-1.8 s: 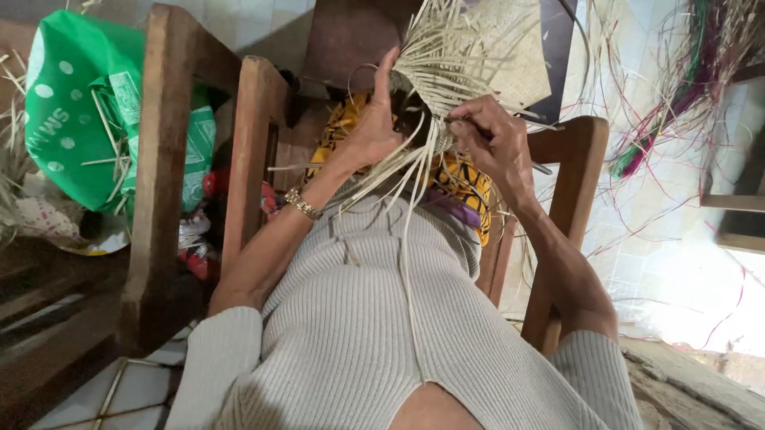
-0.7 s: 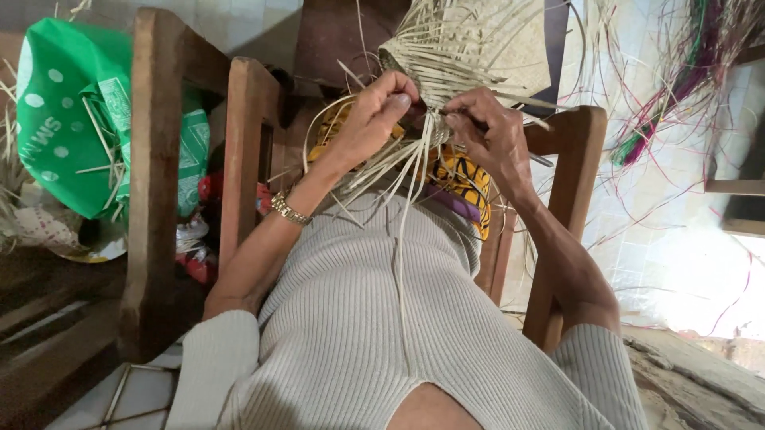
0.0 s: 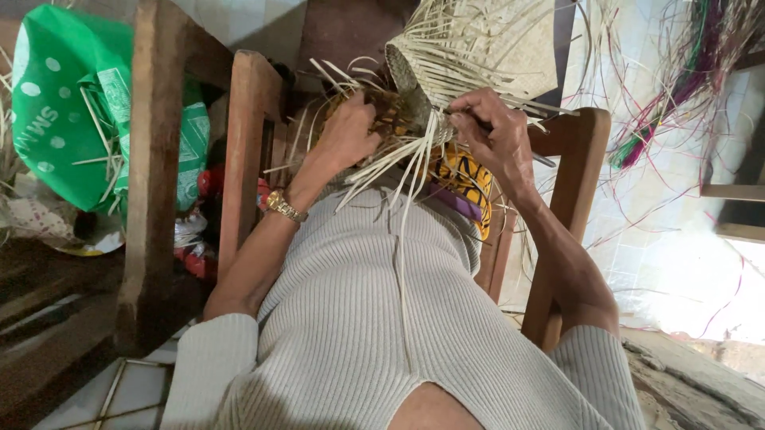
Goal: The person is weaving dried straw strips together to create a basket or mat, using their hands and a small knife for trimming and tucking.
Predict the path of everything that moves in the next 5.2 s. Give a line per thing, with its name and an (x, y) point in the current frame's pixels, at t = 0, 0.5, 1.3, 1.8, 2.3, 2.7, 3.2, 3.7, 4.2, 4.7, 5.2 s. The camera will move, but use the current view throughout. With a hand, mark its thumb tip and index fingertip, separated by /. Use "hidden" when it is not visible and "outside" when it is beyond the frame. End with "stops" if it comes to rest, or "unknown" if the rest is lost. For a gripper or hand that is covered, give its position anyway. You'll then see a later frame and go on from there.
partly woven straw basket: (471, 54) (472, 54) (479, 56) (478, 54) (473, 57) (472, 61) (469, 65) (465, 67) (464, 70) (461, 74) (471, 86)
slim metal knife: (512, 141) (515, 143) (519, 146) (519, 146) (512, 145) (510, 148) (504, 147) (502, 146) (506, 151) (515, 161) (535, 189)
left hand: (375, 135)/(368, 131) (414, 103)/(431, 99) (428, 159)/(428, 153) (418, 128)/(420, 127) (417, 142)/(420, 140) (418, 144)/(422, 146) (418, 127)/(420, 134) (419, 122)/(420, 124) (429, 116)/(417, 125) (434, 132)/(423, 135) (451, 144)/(444, 151)
right hand: (455, 118)/(455, 107) (452, 117)/(450, 108) (452, 121)/(448, 112) (449, 117)/(444, 109) (453, 119)/(451, 110) (449, 123)/(442, 118) (445, 124)/(451, 118) (449, 122)/(454, 126) (449, 124)/(444, 123) (456, 136)/(439, 124) (510, 157)/(469, 137)

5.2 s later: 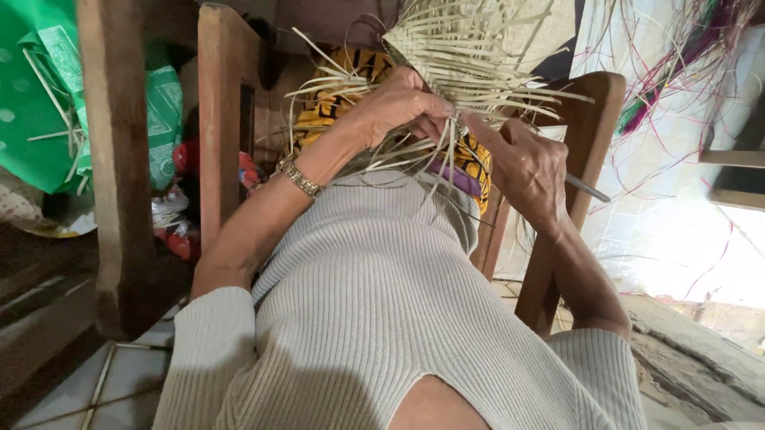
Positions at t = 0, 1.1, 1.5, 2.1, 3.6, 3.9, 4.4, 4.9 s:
partly woven straw basket: (478, 48) (474, 52) (475, 49) (479, 45) (452, 19) outside outside outside
slim metal knife: (545, 167) (679, 245) (670, 239) hidden (552, 38) (549, 61) (517, 50) (505, 29)
left hand: (453, 115)/(446, 124) (443, 103)/(437, 114) (440, 90)/(432, 101) (430, 49)/(424, 56) (410, 21)/(391, 38) (416, 12)/(398, 40) outside outside
right hand: (519, 130)/(475, 108) (696, 175)/(685, 155) (683, 190)/(680, 150) (577, 104)/(564, 98) (485, 1)/(458, 8) (460, 32)/(452, 41) (474, 47)/(443, 26) (453, 21)/(438, 13)

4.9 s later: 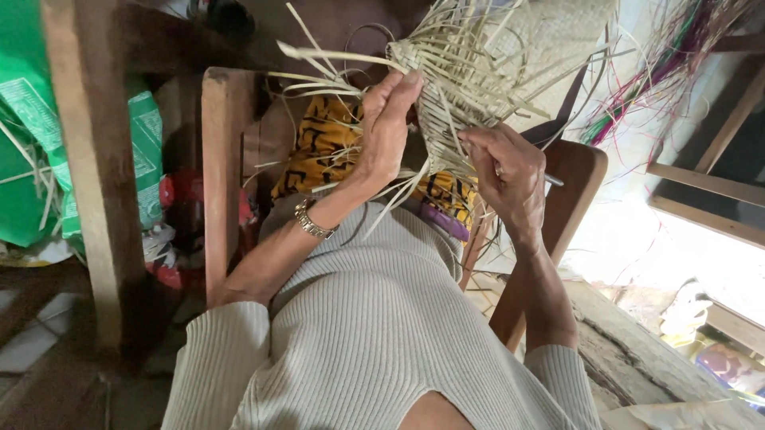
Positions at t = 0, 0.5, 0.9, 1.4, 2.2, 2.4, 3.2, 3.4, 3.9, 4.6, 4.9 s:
partly woven straw basket: (502, 66) (496, 65) (504, 63) (512, 64) (495, 63) (496, 61) (501, 57) (501, 59) (512, 53) (502, 55) (504, 53)
slim metal knife: (524, 165) (532, 167) (539, 169) (535, 173) (532, 140) (534, 139) (523, 128) (519, 127) (526, 132) (505, 124) (504, 124)
left hand: (412, 83)/(421, 69) (426, 78)/(418, 96) (430, 94)/(426, 118) (439, 94)/(431, 118) (438, 96)/(441, 115) (437, 96)/(443, 103) (430, 97)/(438, 88) (429, 93)/(441, 50) (437, 69)/(430, 74) (420, 90)/(420, 94) (417, 88)/(419, 93)
right hand: (475, 139)/(462, 134) (633, 173)/(599, 174) (485, 127)/(467, 125) (481, 128)/(461, 121) (488, 115)/(468, 117) (486, 109)/(466, 113) (470, 100)/(458, 98) (468, 99)/(463, 99) (476, 103)/(470, 98) (471, 100)/(462, 98) (470, 103)/(462, 99)

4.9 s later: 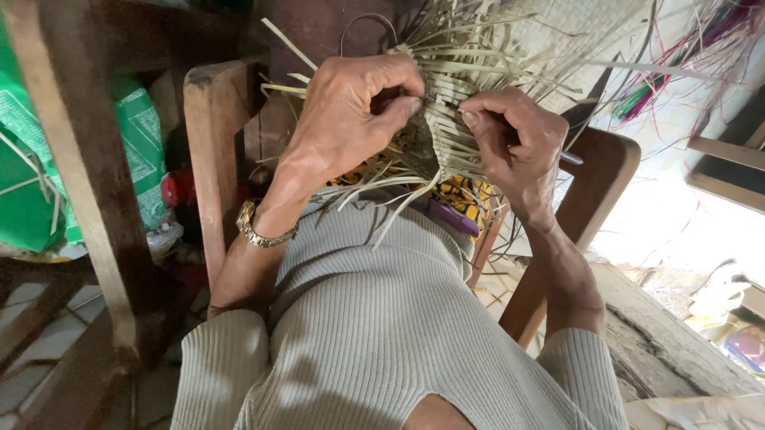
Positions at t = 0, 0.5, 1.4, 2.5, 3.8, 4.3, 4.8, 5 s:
partly woven straw basket: (514, 54) (513, 57) (518, 61) (518, 57) (554, 77) (545, 77) stops
slim metal knife: (514, 134) (513, 137) (517, 146) (526, 149) hidden (593, 176) (594, 177) (601, 173)
left hand: (411, 98)/(413, 106) (406, 96)/(410, 107) (447, 107)/(426, 108) (457, 136)/(441, 133) (489, 123)/(467, 147) (470, 139)/(452, 142) stops
right hand: (474, 110)/(466, 105) (468, 113)/(463, 108) (468, 115)/(463, 114) (494, 110)/(478, 102) (595, 225)/(590, 237) (532, 131)/(526, 129) (508, 133)/(513, 129) (515, 123)/(506, 124)

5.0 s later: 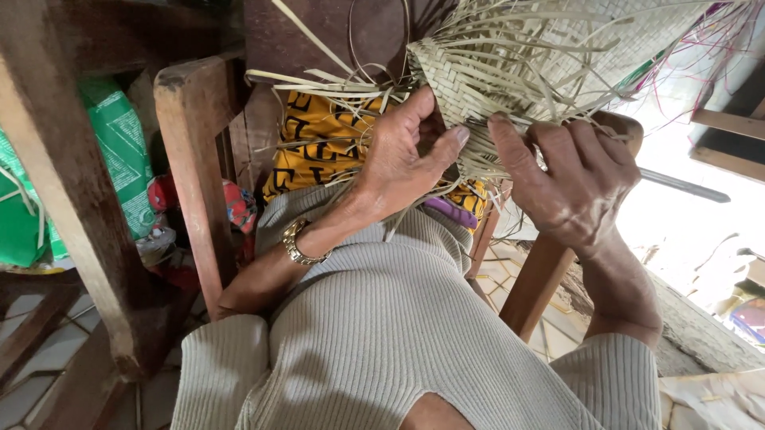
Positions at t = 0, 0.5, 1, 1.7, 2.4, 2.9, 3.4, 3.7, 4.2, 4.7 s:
slim metal knife: (600, 161) (603, 177) (629, 138) (634, 114) (595, 174) (582, 182) (559, 162) (556, 154) (555, 151) (543, 145)
left hand: (464, 131)/(443, 139) (470, 125)/(433, 140) (464, 127)/(443, 140) (464, 128)/(443, 140) (462, 98)/(435, 135) (462, 98)/(440, 130) (463, 94)/(441, 136) (465, 103)/(451, 137) (483, 117)/(489, 95) (450, 90)/(442, 96)
right hand: (507, 111)/(497, 113) (489, 154)/(490, 157) (509, 103)/(500, 104) (502, 104)/(502, 101) (523, 113)/(514, 110) (526, 127)/(505, 117) (508, 112)/(491, 105) (518, 116)/(497, 110) (513, 120)/(502, 131) (504, 108)/(495, 111)

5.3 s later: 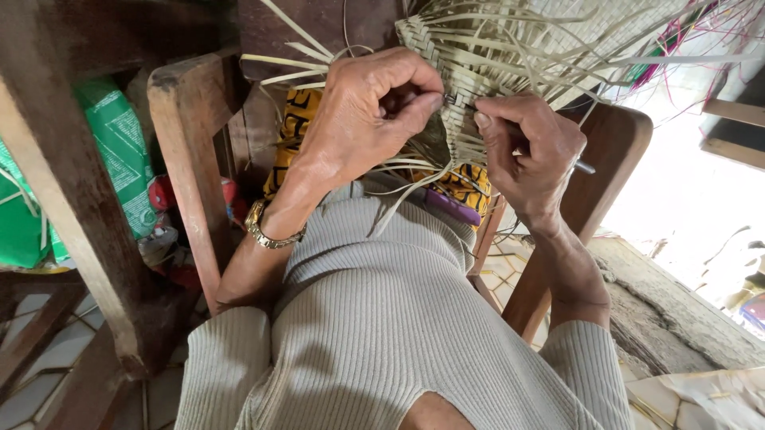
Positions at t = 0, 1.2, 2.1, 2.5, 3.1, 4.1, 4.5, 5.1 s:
partly woven straw basket: (526, 53) (525, 54) (529, 51) (528, 54) (541, 56) (550, 62) (558, 63) (536, 73)
slim metal knife: (526, 137) (520, 141) (538, 147) (536, 153) (545, 162) (587, 209) hidden hidden
left hand: (437, 96)/(434, 105) (448, 100)/(433, 107) (437, 103)/(414, 109) (479, 127)/(476, 131) (475, 103)/(477, 114) (467, 88)/(451, 120) (481, 118)/(465, 103) (494, 116)/(461, 145)
right hand: (494, 113)/(484, 109) (490, 111)/(485, 111) (494, 105)/(484, 99) (487, 105)/(477, 92) (513, 124)/(490, 98) (562, 166)/(545, 153) (680, 235)/(652, 252) (533, 166)/(522, 154)

